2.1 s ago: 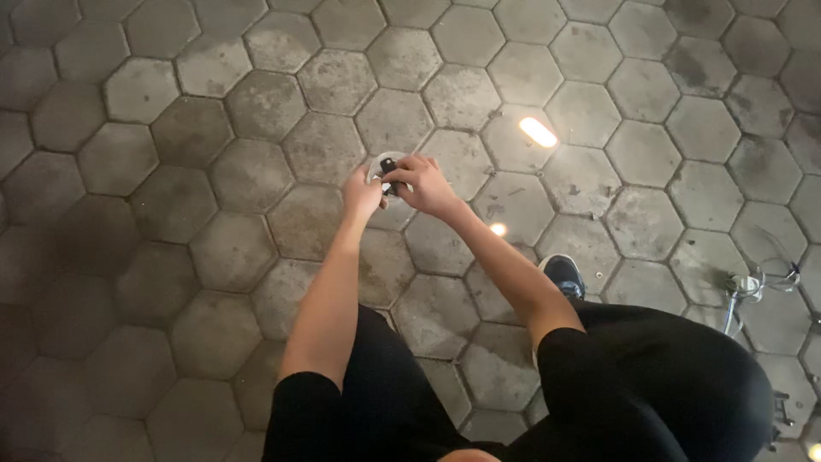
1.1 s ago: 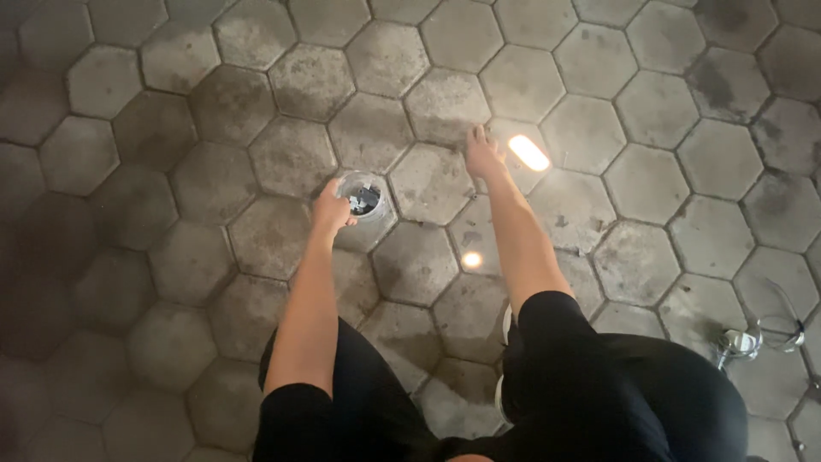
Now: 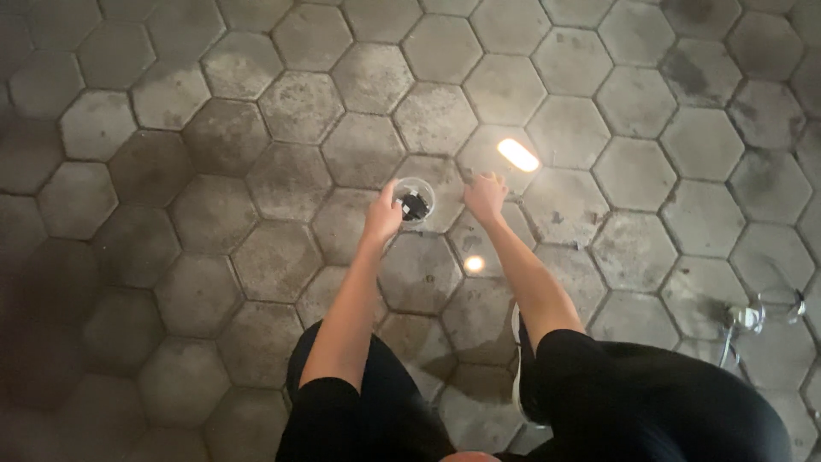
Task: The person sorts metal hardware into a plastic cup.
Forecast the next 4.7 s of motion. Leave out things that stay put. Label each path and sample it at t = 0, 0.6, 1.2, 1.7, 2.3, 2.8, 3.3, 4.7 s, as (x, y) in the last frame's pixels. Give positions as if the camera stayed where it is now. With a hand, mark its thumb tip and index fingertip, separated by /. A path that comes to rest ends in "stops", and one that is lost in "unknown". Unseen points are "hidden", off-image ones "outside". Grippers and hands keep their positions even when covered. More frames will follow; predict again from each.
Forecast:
clear plastic cup: (413, 201) (425, 184) (403, 175) (414, 175) (425, 173) (419, 166) (412, 164) (414, 160)
black rectangular hardware piece: (414, 205) (427, 185) (402, 180) (415, 181) (424, 178) (418, 172) (410, 170) (410, 166)
left hand: (397, 201)/(394, 177) (410, 186)/(404, 163) (389, 184)/(385, 157) (396, 178)/(401, 152) (406, 177)/(407, 150) (403, 168)/(407, 143) (395, 168)/(396, 143) (397, 163)/(399, 140)
right hand: (466, 186)/(472, 184) (460, 175)/(454, 172) (502, 205)/(500, 182) (512, 201)/(513, 196) (470, 162)/(470, 156) (480, 198)/(482, 190) (476, 163)/(482, 167) (451, 192)/(452, 180)

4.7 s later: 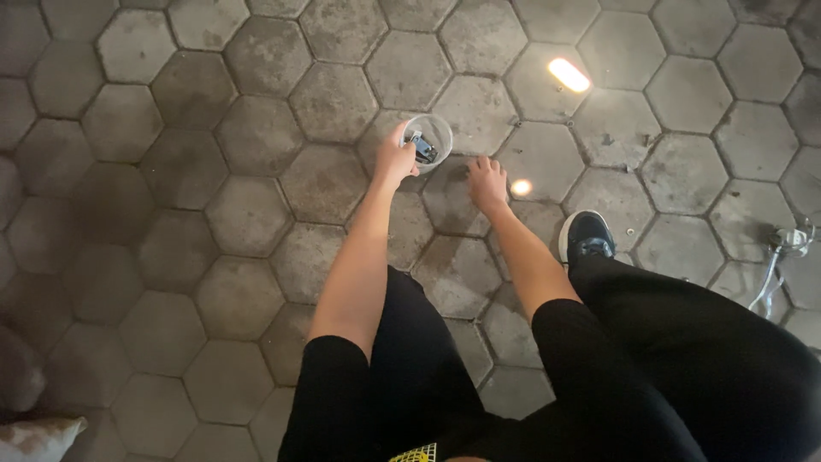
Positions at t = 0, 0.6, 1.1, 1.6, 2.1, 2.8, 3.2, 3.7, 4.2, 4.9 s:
clear plastic cup: (427, 141) (434, 162) (431, 161) (431, 174) (433, 174) (437, 171) (448, 170) (463, 166) (504, 183) (575, 217)
black rectangular hardware piece: (423, 148) (431, 165) hidden hidden hidden hidden hidden hidden hidden hidden
left hand: (409, 145)/(411, 120) (419, 158)/(422, 136) (411, 161)/(413, 136) (412, 176)/(416, 152) (417, 176)/(421, 153) (421, 170)/(426, 147) (433, 167)/(432, 145) (450, 168)/(456, 155) (486, 178)/(502, 163) (559, 215)/(569, 189)
right hand: (467, 174)/(469, 162) (491, 132)/(484, 136) (500, 131)/(509, 116) (504, 159)/(500, 145) (496, 167)/(496, 163) (492, 159)/(494, 155) (466, 162)/(465, 154) (529, 193)/(531, 184) (570, 268)/(573, 253) (580, 308)/(586, 295)

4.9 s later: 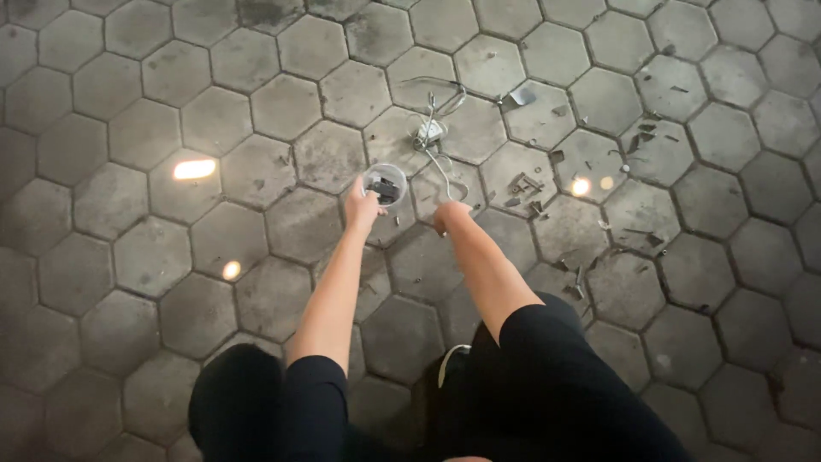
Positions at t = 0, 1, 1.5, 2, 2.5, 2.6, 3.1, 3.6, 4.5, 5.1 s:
clear plastic cup: (384, 187) (417, 174) (428, 172) (442, 179) (456, 183) (458, 182) (459, 178) (461, 186) (465, 187) (467, 184)
bunch of dark metal bolts: (525, 186) (525, 186) (525, 186) (525, 186) (525, 186) (525, 186) (525, 186) (525, 186) (525, 186) (540, 157)
left hand: (372, 192)/(366, 171) (405, 176)/(405, 155) (415, 174)/(418, 151) (432, 179)/(432, 153) (447, 185)/(450, 160) (447, 183)/(451, 157) (448, 180)/(450, 153) (449, 185)/(455, 161) (452, 187)/(459, 160) (453, 179)/(460, 155)
right hand: (436, 248)/(434, 237) (437, 248)/(429, 225) (456, 202)/(449, 195) (498, 223)/(495, 215) (487, 218)/(492, 213) (483, 223)/(489, 209) (497, 229)/(496, 220) (519, 189)/(512, 193) (500, 194)/(514, 175) (494, 206)/(499, 202)

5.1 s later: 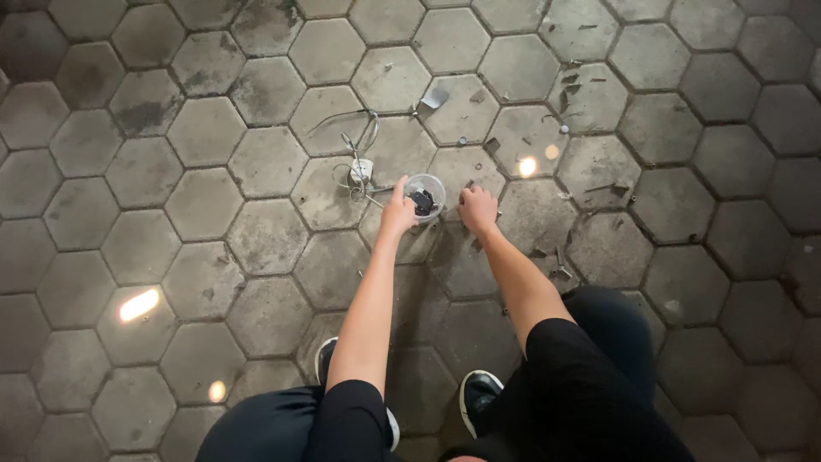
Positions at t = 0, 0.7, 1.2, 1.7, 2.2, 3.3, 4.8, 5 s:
clear plastic cup: (423, 198) (424, 196) (427, 194) (430, 195) (430, 198) (431, 206) (445, 208) (443, 207)
left hand: (408, 199)/(405, 173) (410, 197)/(408, 173) (412, 197)/(411, 173) (412, 196)/(411, 171) (417, 200)/(415, 176) (415, 203)/(415, 181) (427, 204)/(438, 182) (425, 203)/(435, 180)
right hand: (459, 205)/(462, 200) (428, 167)/(428, 168) (457, 210)/(456, 175) (468, 204)/(464, 197) (448, 167)/(448, 163) (486, 171)/(500, 135) (469, 202)/(464, 195) (488, 215)/(490, 211)

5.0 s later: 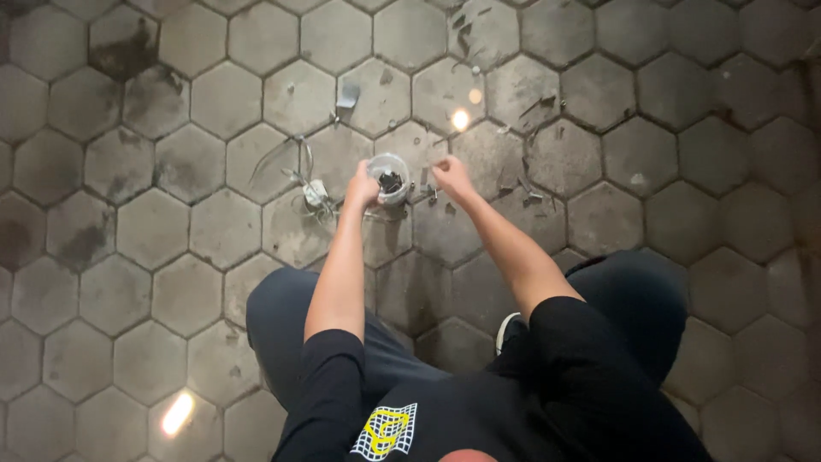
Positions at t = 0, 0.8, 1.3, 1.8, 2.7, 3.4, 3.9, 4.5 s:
long metal bolt: hidden hidden hidden (425, 170) (425, 170) hidden hidden (434, 129)
right hand: (432, 167)/(433, 163) (424, 164)/(424, 168) (424, 130)/(423, 128) (439, 176)/(435, 169) (429, 192)/(433, 184) (392, 139)/(392, 138) (430, 178)/(419, 169) (441, 133)/(439, 139)

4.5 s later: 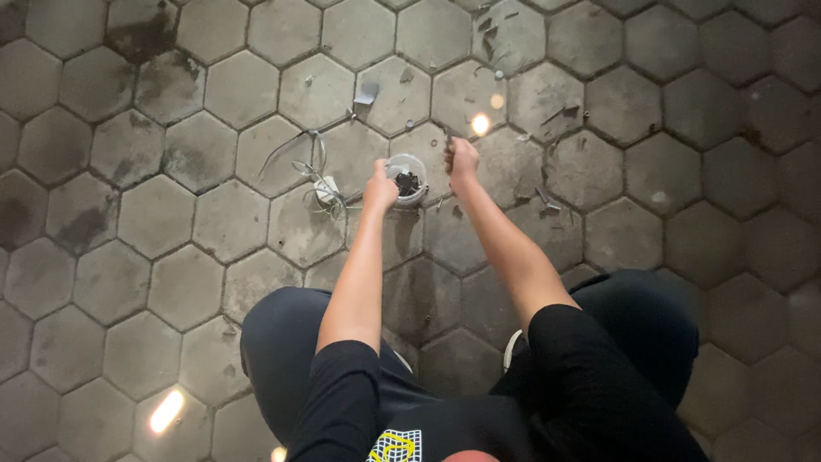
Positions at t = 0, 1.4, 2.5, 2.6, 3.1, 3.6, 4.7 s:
right hand: (455, 139)/(452, 144) (454, 149)/(453, 150) (457, 192)/(454, 182) (458, 189)/(455, 183) (445, 198)/(451, 186) (455, 197)/(455, 191) (430, 136)/(426, 131)

